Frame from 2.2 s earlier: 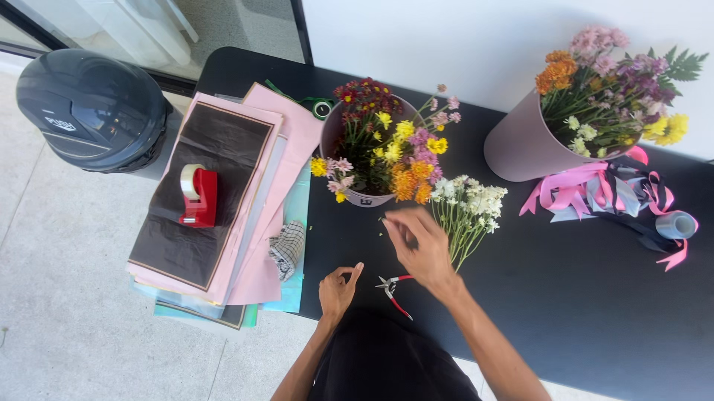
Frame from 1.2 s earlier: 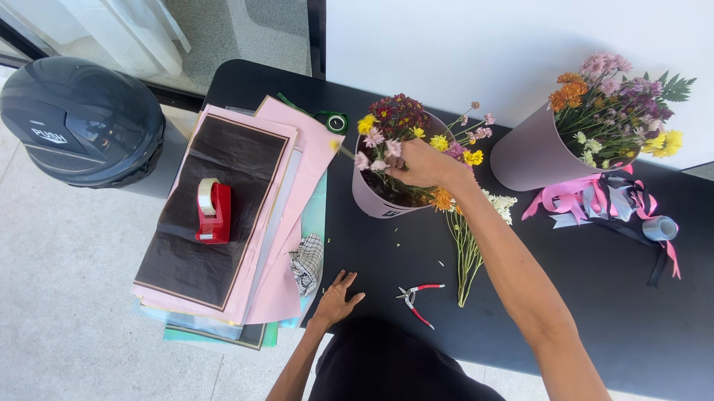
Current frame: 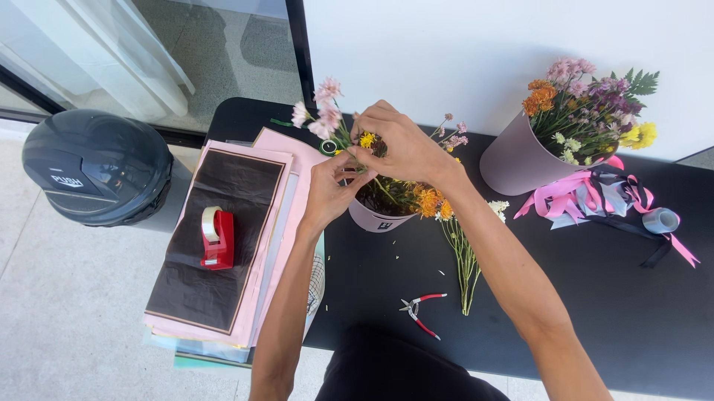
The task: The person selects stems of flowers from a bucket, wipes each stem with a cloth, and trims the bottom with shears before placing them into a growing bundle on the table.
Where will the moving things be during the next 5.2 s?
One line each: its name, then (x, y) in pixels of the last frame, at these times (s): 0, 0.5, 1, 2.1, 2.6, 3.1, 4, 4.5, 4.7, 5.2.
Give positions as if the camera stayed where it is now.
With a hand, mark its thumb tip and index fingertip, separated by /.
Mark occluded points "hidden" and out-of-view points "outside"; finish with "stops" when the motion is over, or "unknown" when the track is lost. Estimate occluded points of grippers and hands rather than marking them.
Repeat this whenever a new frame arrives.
pale pink flower stem: (338, 139) (303, 136) (322, 132) (310, 122) (306, 125) (244, 167) (369, 118) (419, 117) (409, 120) (370, 115)
checkered cloth: (317, 278) (317, 278) (317, 278) (317, 278) (317, 278) (307, 280) (458, 180) (473, 197) (470, 209) (457, 240)
left hand: (375, 172)/(371, 153) (336, 150)/(332, 137) (344, 152)/(342, 140) (355, 143)/(360, 134) (351, 147)/(356, 139) (298, 172)/(298, 164) (418, 168)/(419, 154) (448, 165)/(457, 161) (450, 167)/(449, 163) (415, 155)/(410, 158)
right hand: (351, 154)/(356, 146) (351, 204)/(393, 158) (334, 214)/(378, 170) (355, 176)/(364, 142) (353, 210)/(364, 179) (303, 304)/(301, 281) (417, 198)/(440, 162) (436, 202)/(449, 188) (441, 210)/(453, 197) (438, 241)/(447, 234)

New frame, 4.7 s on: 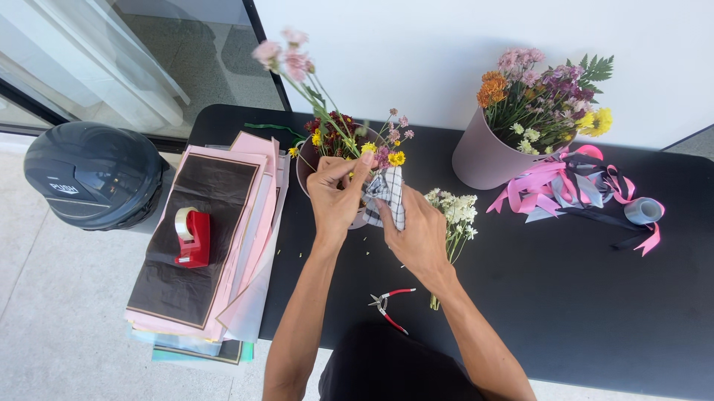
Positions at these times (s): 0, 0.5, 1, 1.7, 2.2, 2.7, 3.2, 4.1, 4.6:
pale pink flower stem: (326, 114) (291, 111) (174, 142) (206, 189) (276, 162) (284, 169) (252, 204) (276, 204) (339, 204)
checkered cloth: (384, 197) (383, 230) (362, 279) (277, 280) stops
red-handled shears: (384, 303) (384, 303) (384, 303) (384, 303) (385, 304) (396, 291) (388, 252) (364, 284) (370, 302)
left hand: (373, 158)/(375, 154) (341, 148)/(339, 151) (234, 157)/(238, 164) (240, 192)/(253, 188) (302, 181)/(315, 174) (318, 186)/(337, 180) (283, 208)/(302, 210) (297, 222)/(312, 226) (346, 227)/(357, 225)
right hand: (378, 201)/(393, 188) (383, 233)/(394, 225) (361, 272)/(373, 260) (296, 292)/(311, 270) (390, 332)/(399, 289) (385, 304)/(396, 286) (373, 252)/(368, 262) (359, 282)/(376, 300) (366, 315)/(378, 292)

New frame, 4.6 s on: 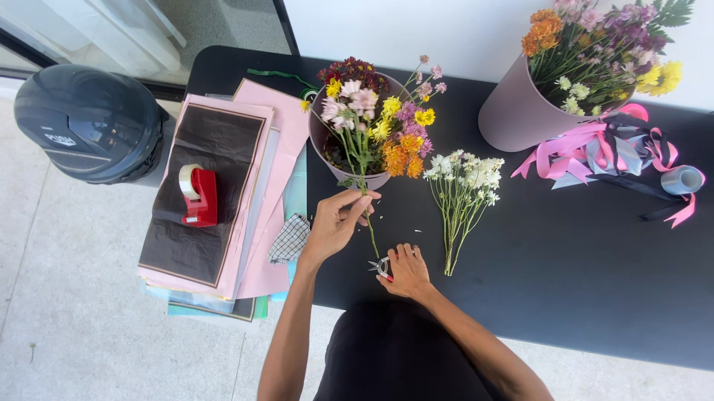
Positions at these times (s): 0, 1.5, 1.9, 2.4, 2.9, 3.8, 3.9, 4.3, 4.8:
pale pink flower stem: (359, 173) (443, 206) (439, 215) (438, 214) (442, 205) (442, 205) (442, 205) (442, 205) hidden
orange flower stem: (400, 157) (400, 157) (400, 157) (400, 157) (400, 157) (403, 162) (401, 159) (376, 142) (328, 107)
left hand: (366, 199)/(378, 196) (445, 219)/(442, 214) (443, 226)/(436, 222) (445, 228)/(435, 225) (430, 247)/(431, 246) (377, 168)/(381, 155) (380, 165)/(381, 160) (369, 149)/(373, 137) (331, 117)/(323, 86)
right hand: (378, 280)/(391, 258) (457, 271)/(461, 266) (452, 262)/(455, 262) (451, 269)/(453, 265) (457, 263)/(460, 260) (416, 257)/(413, 253) (418, 256)/(416, 253) (412, 249)/(410, 245) (408, 181)/(404, 171)

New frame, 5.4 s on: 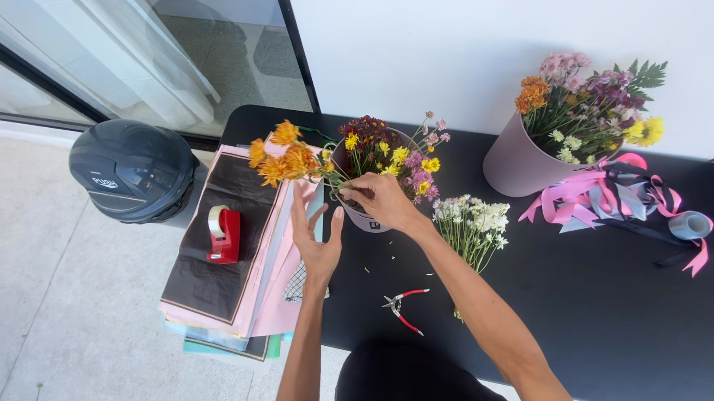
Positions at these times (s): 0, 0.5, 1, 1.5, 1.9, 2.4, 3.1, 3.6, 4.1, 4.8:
orange flower stem: (324, 175) (296, 183) (321, 174) (297, 172) (308, 171) (335, 166) (312, 150) (309, 150) (250, 181) (201, 224)
left hand: (337, 205)/(291, 180) (323, 179)/(326, 171) (347, 173)/(344, 164) (323, 171)/(327, 166) (329, 172)/(334, 161) (350, 170)/(359, 161) (342, 172)/(342, 157) (339, 164)/(338, 149) (289, 179)/(287, 170) (238, 223)/(237, 214)
right hand: (347, 187)/(338, 180) (347, 207)/(341, 175) (346, 216)/(358, 170) (368, 199)/(387, 166) (348, 216)/(381, 175) (354, 216)/(367, 178) (353, 179)/(345, 171) (342, 206)/(374, 168) (335, 269)/(328, 248) (320, 289)/(320, 283)

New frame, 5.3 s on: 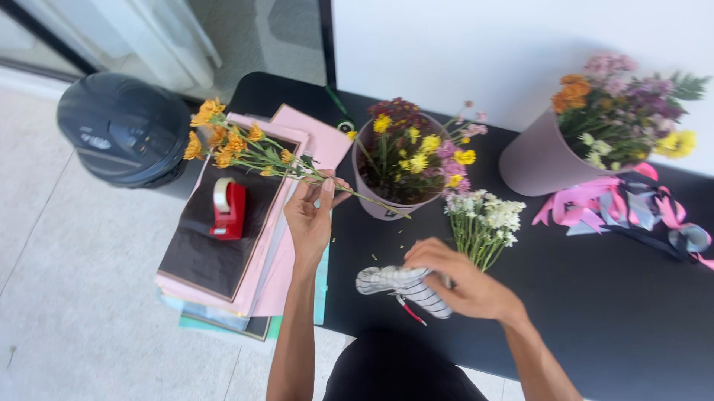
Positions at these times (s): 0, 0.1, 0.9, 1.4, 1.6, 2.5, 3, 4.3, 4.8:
orange flower stem: (299, 168) (340, 167) (443, 149) (444, 139) (456, 140) (362, 118) (407, 128) (234, 183) (324, 156)
checkered cloth: (404, 286) (473, 278) (532, 256) (504, 290) (501, 288) (523, 260) (452, 221) (297, 261) (297, 261)
left hand: (327, 182)/(330, 171) (365, 183)/(369, 173) (469, 184)/(473, 177) (473, 201)/(479, 179) (483, 214)/(492, 203) (420, 169)/(408, 159) (445, 182)/(436, 179) (268, 214)/(270, 202) (343, 194)/(354, 186)
right hand: (428, 277)/(394, 271) (458, 261)/(424, 249) (469, 221)/(474, 214) (472, 241)/(445, 238) (473, 238)/(443, 236) (550, 246)/(533, 225) (435, 212)/(444, 178) (326, 259)/(325, 248) (409, 326)/(418, 276)

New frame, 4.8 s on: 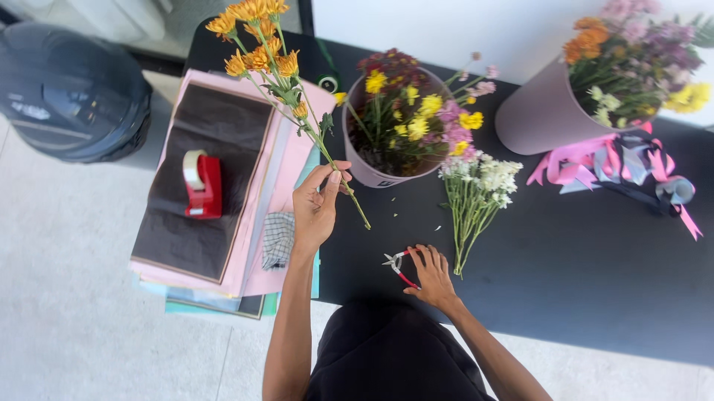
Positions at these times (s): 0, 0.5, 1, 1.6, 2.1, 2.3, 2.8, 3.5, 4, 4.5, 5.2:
orange flower stem: (310, 128) (362, 130) (360, 167) (336, 178) (324, 180) (336, 164) (392, 174) (483, 211) (466, 203) (449, 208) (457, 208)
red-handled shears: (399, 264) (414, 252) (468, 240) (479, 235) (455, 240) (440, 249) (424, 272) (414, 284) (412, 283) (412, 269) (412, 269)
left hand: (335, 172)/(348, 162) (399, 168)/(411, 168) (412, 186)/(421, 185) (394, 192)/(401, 188) (378, 198)/(387, 194) (378, 196)/(389, 195) (403, 209)/(412, 211) (475, 247)/(474, 247) (468, 227)/(461, 226) (450, 231)/(447, 231) (454, 242)/(449, 238)
right hand: (404, 291)/(411, 243) (404, 272)/(417, 253) (444, 245)/(437, 251) (452, 233)/(441, 239) (433, 240)/(434, 262) (425, 250)/(431, 270) (417, 270)/(417, 268) (401, 282)/(411, 257) (402, 282)/(408, 259) (403, 284)/(403, 262) (448, 265)/(455, 257)

